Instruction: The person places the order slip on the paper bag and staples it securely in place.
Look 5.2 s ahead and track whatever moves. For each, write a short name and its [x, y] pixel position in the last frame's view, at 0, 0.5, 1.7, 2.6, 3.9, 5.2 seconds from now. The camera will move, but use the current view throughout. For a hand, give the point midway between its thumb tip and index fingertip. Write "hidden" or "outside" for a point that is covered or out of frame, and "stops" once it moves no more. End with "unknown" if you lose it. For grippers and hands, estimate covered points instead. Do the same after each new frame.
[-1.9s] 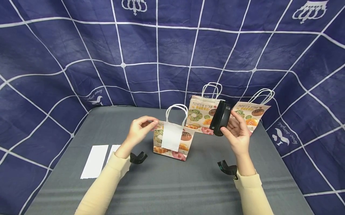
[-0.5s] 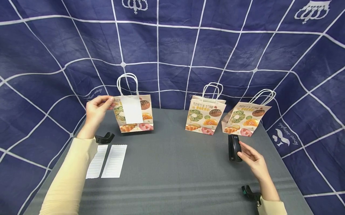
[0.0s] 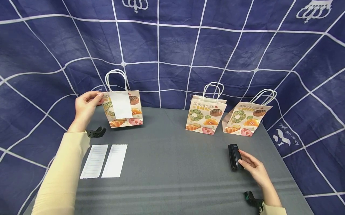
printed paper bag with stapled slip: [123, 109] [116, 110] [113, 111] stops
black stapler: [235, 157] [240, 162] [238, 165] stops
left hand: [97, 94] [89, 95] [86, 99] [84, 103] [88, 124] [102, 148]
right hand: [240, 158] [245, 163] [244, 164] [244, 155] [232, 126] [227, 114]

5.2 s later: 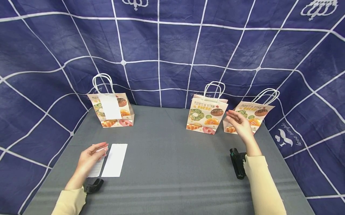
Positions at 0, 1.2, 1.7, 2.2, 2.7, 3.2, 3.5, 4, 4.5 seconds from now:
printed paper bag with white handles: [206, 115] [206, 115] [206, 115] [205, 116] [205, 116] [204, 118] [203, 119] [200, 121] [197, 124]
white order slip: [115, 160] [115, 160] [115, 160] [114, 161] [115, 161] [120, 160] [125, 157] [134, 147] [146, 143]
left hand: [102, 148] [108, 154] [109, 155] [108, 156] [106, 153] [111, 151] [115, 148] [124, 142] [137, 138]
right hand: [228, 114] [224, 106] [225, 105] [224, 109] [224, 110] [223, 111] [222, 112] [219, 114] [216, 116]

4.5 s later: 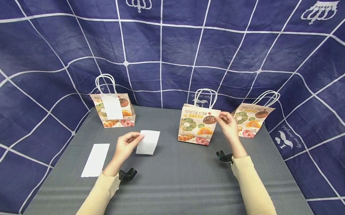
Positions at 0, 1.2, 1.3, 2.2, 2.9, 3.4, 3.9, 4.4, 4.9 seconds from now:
printed paper bag with white handles: [198, 125] [193, 131] [192, 131] [186, 139] [183, 141] stops
white order slip: [148, 143] [168, 142] [169, 143] [177, 143] [180, 143] stops
left hand: [139, 138] [158, 135] [160, 136] [168, 137] [170, 138] [166, 137] [168, 131] stops
right hand: [216, 117] [211, 123] [210, 124] [204, 130] [201, 133] [201, 134] [200, 134] [197, 135] [192, 135]

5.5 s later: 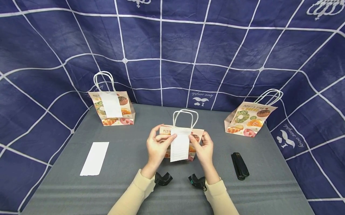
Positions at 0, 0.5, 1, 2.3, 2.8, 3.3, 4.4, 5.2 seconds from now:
left hand: [167, 131] [166, 134] [169, 137] stops
right hand: [191, 136] [191, 136] [191, 136] [191, 137] [197, 137] [215, 141] [237, 150] [238, 155]

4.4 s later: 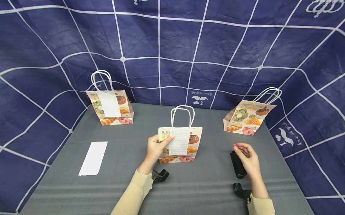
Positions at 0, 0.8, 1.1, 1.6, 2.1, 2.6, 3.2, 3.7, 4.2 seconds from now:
black stapler: [238, 164] [238, 164] [239, 163] [238, 162] [234, 160] [229, 153] [223, 145] [215, 140] [206, 138]
right hand: [236, 148] [237, 154] [235, 155] [236, 155] [236, 149] [229, 141] [222, 132] [215, 125] [205, 122]

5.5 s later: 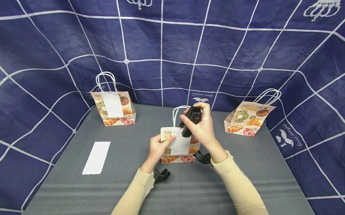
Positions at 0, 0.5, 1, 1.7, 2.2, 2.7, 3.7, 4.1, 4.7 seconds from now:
left hand: [172, 138] [172, 138] [172, 138] [172, 138] [172, 138] [174, 133] [178, 131] stops
right hand: [186, 112] [182, 112] [181, 111] [180, 108] [180, 107] [180, 107] [190, 110] [191, 115] [183, 128]

